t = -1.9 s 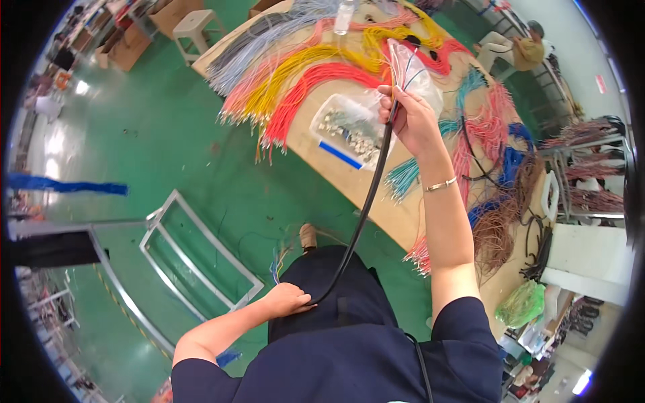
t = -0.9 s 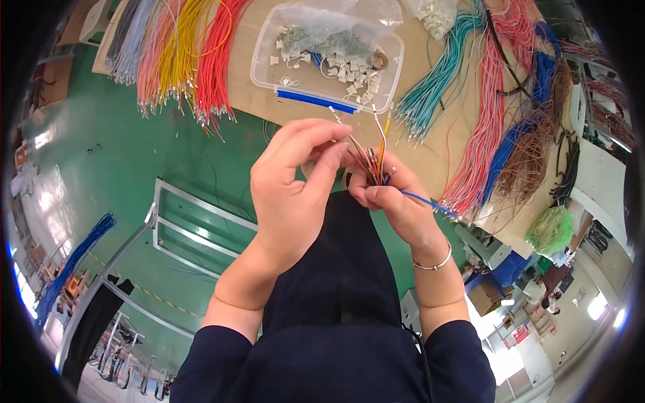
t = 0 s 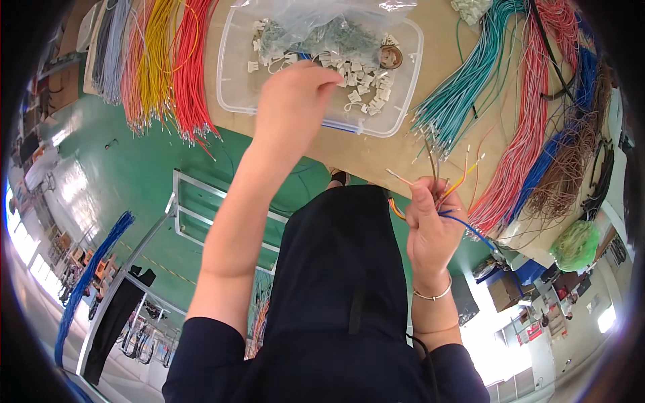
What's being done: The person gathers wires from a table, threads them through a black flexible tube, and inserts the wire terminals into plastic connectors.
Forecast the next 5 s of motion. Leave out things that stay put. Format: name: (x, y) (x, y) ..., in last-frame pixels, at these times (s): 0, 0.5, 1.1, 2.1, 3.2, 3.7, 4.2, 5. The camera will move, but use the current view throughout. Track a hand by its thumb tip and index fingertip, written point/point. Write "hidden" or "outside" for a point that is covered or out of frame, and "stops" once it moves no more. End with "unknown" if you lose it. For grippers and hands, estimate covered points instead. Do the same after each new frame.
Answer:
black tube with colored wires: (438, 201) (439, 201) (433, 199) (416, 212) (417, 201) (427, 217) (438, 218) (434, 228)
white plastic connector: hidden hidden (332, 114) (363, 183) (372, 180) (369, 205) (376, 201) (372, 195)
white plastic connector: hidden hidden hidden hidden (373, 141) (364, 178) (366, 180) (360, 176)
left hand: (335, 88)/(339, 74) (325, 86)/(323, 73) (322, 111)/(326, 92) (356, 191)/(365, 173) (373, 134)/(384, 132) (376, 190)/(381, 177) (363, 183)/(371, 162) (354, 183)/(361, 164)
right hand: (422, 189)/(420, 188) (417, 191)/(418, 187) (403, 187)/(405, 181) (382, 201)/(389, 192) (423, 198)/(386, 200) (401, 208)/(403, 188) (418, 201)/(417, 197) (403, 204)/(409, 200)

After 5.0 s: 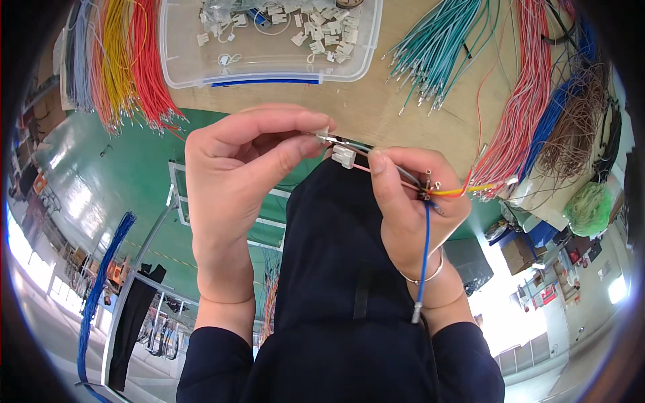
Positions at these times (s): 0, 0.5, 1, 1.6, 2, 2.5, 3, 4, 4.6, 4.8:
black tube with colored wires: (425, 190) (417, 200) (410, 188) (406, 181) (393, 181) (393, 178) (391, 174) (385, 174) (383, 164) (382, 161)
white plastic connector: (344, 156) (336, 158) (331, 165) hidden hidden hidden hidden hidden (306, 123) (308, 115)
white plastic connector: (321, 135) (311, 137) (319, 143) (321, 149) (315, 142) (308, 132) (300, 123) (324, 140) (355, 136) (357, 132)
left hand: (314, 144)/(320, 121) (306, 146)/(310, 121) (314, 151)/(320, 128) (317, 154)/(320, 129) (348, 159)/(357, 143) (338, 157)/(337, 148) (305, 139)/(309, 104) (328, 157)/(322, 123) (298, 42)/(292, 37) (283, 39)/(281, 34)
right hand: (383, 163)/(390, 158) (369, 171)/(377, 162) (363, 170)/(366, 158) (366, 168)/(361, 147) (397, 201)/(349, 143) (371, 169)/(368, 149) (362, 162)/(361, 155) (350, 156)/(356, 148) (376, 165)/(354, 139) (383, 174)/(349, 133)

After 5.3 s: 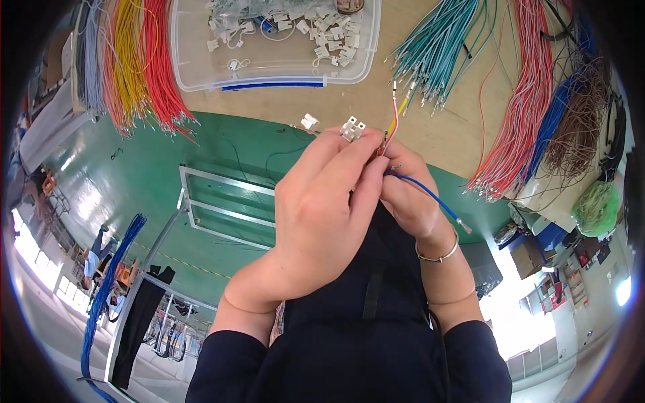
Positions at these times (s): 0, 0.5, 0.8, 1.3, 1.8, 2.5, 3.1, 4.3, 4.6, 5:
black tube with colored wires: (386, 161) (397, 176) (384, 186) (384, 176) (421, 170) (423, 173) (426, 184) (417, 194) (415, 190) (414, 198)
white plastic connector: (309, 122) hidden hidden hidden (398, 88) (396, 94) (421, 96) (403, 100) (433, 100) (442, 107)
white plastic connector: (352, 129) (364, 158) (369, 152) (378, 139) (421, 153) (436, 156) (432, 167) (409, 178) (406, 164) (415, 180)
white plastic connector: (284, 79) (289, 162) (298, 141) (302, 157) (280, 147) (329, 154) (334, 163) (341, 166) (333, 166) (335, 169)
left hand: (373, 167)/(377, 151) (332, 150)/(324, 142) (340, 137)/(337, 126) (346, 154)/(343, 140) (312, 141)/(319, 118) (326, 164)/(336, 138) (333, 174)/(336, 148) (339, 173)/(347, 152) (334, 176)/(335, 151) (333, 177)/(337, 152)
right hand: (378, 180)/(350, 138) (370, 181)/(370, 149) (348, 199)/(352, 152) (366, 183)/(356, 131) (382, 155)/(380, 146) (389, 155)/(382, 147) (386, 157)/(387, 149) (371, 179)/(374, 170) (378, 165)/(386, 157) (380, 172)/(388, 163)

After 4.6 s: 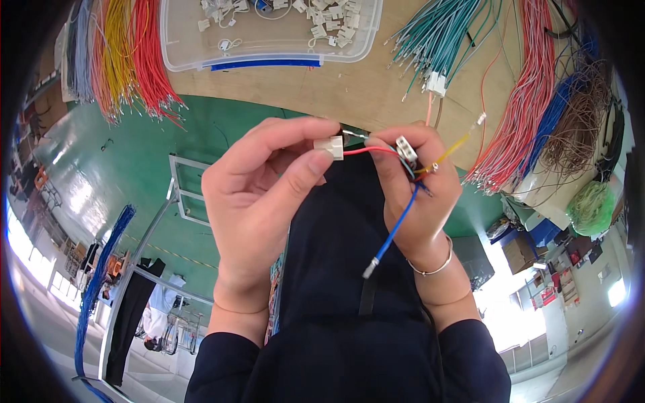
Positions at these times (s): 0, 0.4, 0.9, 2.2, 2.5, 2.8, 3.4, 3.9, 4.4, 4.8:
black tube with colored wires: (416, 177) (415, 185) (414, 197) (406, 172) (419, 161) (412, 163) (422, 164) (416, 166) (393, 167) (406, 162)
white plastic connector: (436, 84) (446, 90) (451, 96) (416, 79) (424, 73) (416, 73) (419, 73) (408, 77) stops
white plastic connector: (406, 149) (416, 166) (405, 182) (399, 153) (424, 132) (419, 133) (438, 125) (423, 126) (406, 149) (392, 168)
white plastic connector: (330, 148) (332, 151) (332, 155) (334, 145) (368, 103) (361, 101) (376, 93) (366, 95) (314, 151) (330, 165)
white plastic connector: hidden hidden hidden hidden hidden hidden (287, 10) (282, 61) (280, 165) (292, 157)
left hand: (330, 159)/(331, 132) (329, 160)/(333, 133) (329, 163)/(333, 140) (335, 159)/(342, 142) (289, 32)/(289, 20) (319, 39)/(300, 32) (294, 18)/(287, 8) (395, 134)/(386, 76) (340, 166)/(326, 141) (388, 168)/(411, 144)
right hand: (377, 150)/(385, 142) (379, 157)/(388, 147) (372, 168)/(385, 150) (370, 163)/(378, 133) (414, 169)/(397, 102) (413, 172)/(388, 99) (452, 179)/(390, 95) (432, 190)/(382, 95) (418, 131)/(379, 140) (387, 171)/(368, 159)

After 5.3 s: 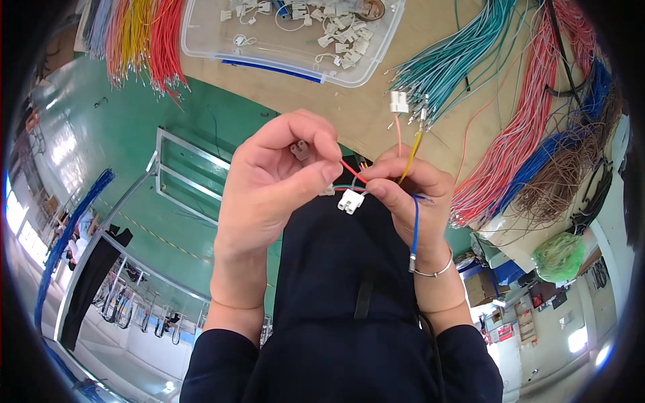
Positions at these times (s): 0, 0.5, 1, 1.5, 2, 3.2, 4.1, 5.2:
black tube with colored wires: (401, 183) (411, 185) (406, 186) (406, 187) (412, 190) (401, 195) (400, 192) (390, 182)
white plastic connector: (399, 102) (402, 98) (388, 99) (383, 100) (391, 100) (400, 108) (407, 110) (385, 119)
white plastic connector: (350, 201) (368, 198) (356, 205) (354, 206) (354, 204) (335, 205) (343, 198) (349, 198)
white plastic connector: (328, 189) (341, 185) (334, 195) (334, 194) (339, 192) hidden (323, 181) (329, 183)
white plastic connector: (299, 150) (299, 138) (308, 140) (317, 141) (319, 148) hidden (330, 162) (346, 162)
left hand: (337, 171)/(336, 138) (307, 134)/(320, 113) (302, 129)/(327, 118) (304, 142)/(329, 114) (308, 154)/(326, 131) (339, 170)/(344, 154) (327, 164)/(330, 134) (221, 27)/(221, 24)
right hand: (374, 190)/(376, 176) (379, 181)/(382, 170) (368, 186)/(371, 174) (369, 184)/(372, 174) (372, 179)/(379, 177) (368, 188)/(378, 159) (371, 171)/(378, 164) (372, 170)/(374, 165)

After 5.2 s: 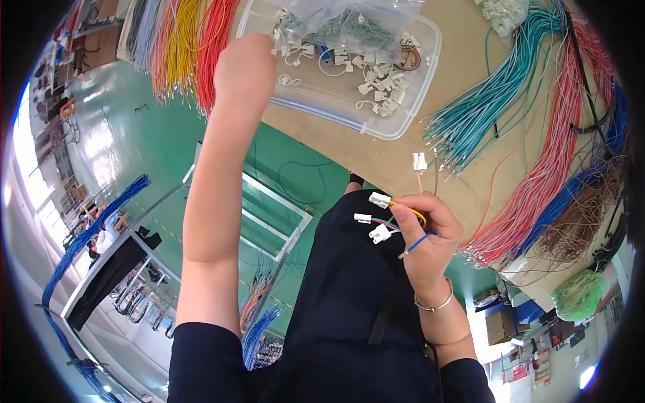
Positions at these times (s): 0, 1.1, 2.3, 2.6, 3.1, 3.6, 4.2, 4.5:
black tube with colored wires: (419, 222) (415, 227) (414, 245) (426, 243) (425, 245) stops
white plastic connector: (380, 234) (366, 218) (402, 278) (396, 280) (390, 280) (384, 282) (384, 277) (384, 274)
white plastic connector: (363, 218) (355, 194) (358, 123) stops
white plastic connector: (380, 199) (405, 170) (401, 210) (372, 220) (369, 218) (358, 225) stops
white plastic connector: hidden hidden (370, 171) (372, 178) (367, 180) (362, 179) (369, 186) (372, 188)
left hand: (268, 55)/(268, 52) (341, 143)/(367, 136) (378, 178)/(396, 161) (362, 178)/(386, 159) (354, 181)/(380, 160) (355, 180)/(375, 162) (367, 188)/(384, 169) (371, 193)/(386, 171)
right hand: (403, 209)/(406, 204) (440, 208)/(413, 185) (419, 213)/(418, 197) (405, 216)/(412, 204) (406, 216)/(415, 206) (400, 220)/(412, 209) (402, 216)/(409, 205) (404, 213)/(412, 202)

